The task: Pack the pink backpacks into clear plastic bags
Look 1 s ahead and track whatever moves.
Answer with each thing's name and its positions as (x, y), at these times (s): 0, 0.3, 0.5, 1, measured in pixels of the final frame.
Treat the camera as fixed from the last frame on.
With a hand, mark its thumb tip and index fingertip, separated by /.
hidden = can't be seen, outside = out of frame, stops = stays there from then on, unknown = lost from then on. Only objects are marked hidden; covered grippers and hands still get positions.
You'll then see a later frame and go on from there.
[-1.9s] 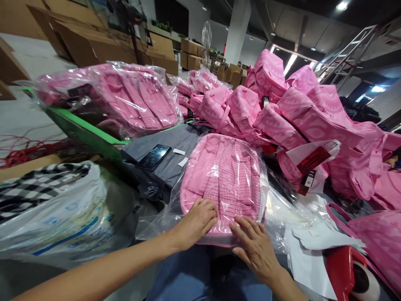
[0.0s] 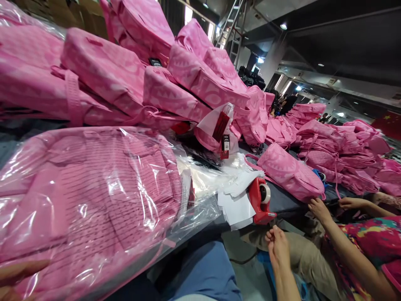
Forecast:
pink backpack in clear plastic bag: hidden (95, 209) (90, 207) (104, 204)
right hand: (272, 218)/(275, 227) (211, 226)/(215, 235) outside/(92, 289) (92, 233)/(91, 234)

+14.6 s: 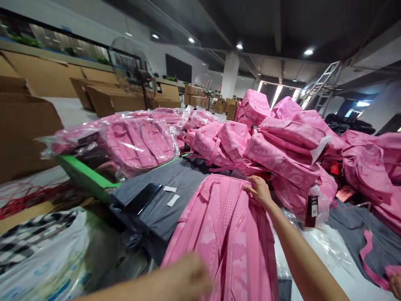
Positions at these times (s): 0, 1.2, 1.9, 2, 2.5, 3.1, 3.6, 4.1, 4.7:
pink patterned backpack: (222, 242) (226, 230) (214, 211) (216, 208) (211, 219) (210, 226) (212, 227) (209, 239) (215, 219)
left hand: (210, 237)/(209, 238) (222, 192)/(222, 195) (225, 206)/(225, 195) (228, 206)/(230, 196) (226, 194)/(228, 188) (218, 261)/(217, 259) (220, 233)/(225, 215) (214, 284)/(222, 252) (228, 221)/(226, 202)
right hand: (243, 185)/(247, 179) (240, 201)/(242, 197) (242, 186)/(241, 181) (241, 187)/(241, 181) (213, 235)/(212, 216) (227, 218)/(222, 210) outside/(189, 300) (229, 221)/(222, 212) (254, 193)/(250, 194)

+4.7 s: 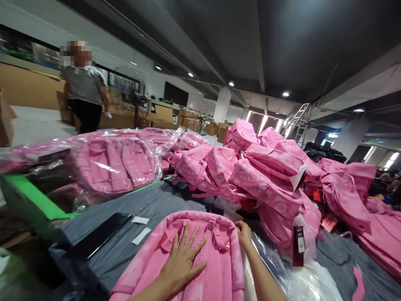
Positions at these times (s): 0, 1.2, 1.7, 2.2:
pink patterned backpack: (188, 263) outside stops
clear plastic bag: hidden hidden (217, 256) (253, 300)

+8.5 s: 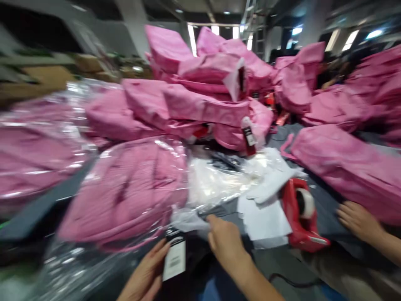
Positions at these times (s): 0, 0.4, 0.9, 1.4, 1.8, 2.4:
barcode hang tags: (175, 258) (184, 263) (197, 257) (202, 248) (196, 240) hidden
white tissue paper sheet: (190, 222) (188, 233) (197, 233) (200, 232) (196, 228) (185, 266)
left hand: (170, 247)/(167, 241) (176, 244)/(175, 238) (188, 238)/(190, 236) (194, 243)/(199, 252) (183, 243)/(189, 230) (182, 253)/(191, 245)
right hand: (213, 231)/(209, 221) (190, 255)/(182, 271) (213, 259)/(202, 263) (208, 251)/(209, 247) (219, 246)/(213, 237) (212, 261)/(210, 252)

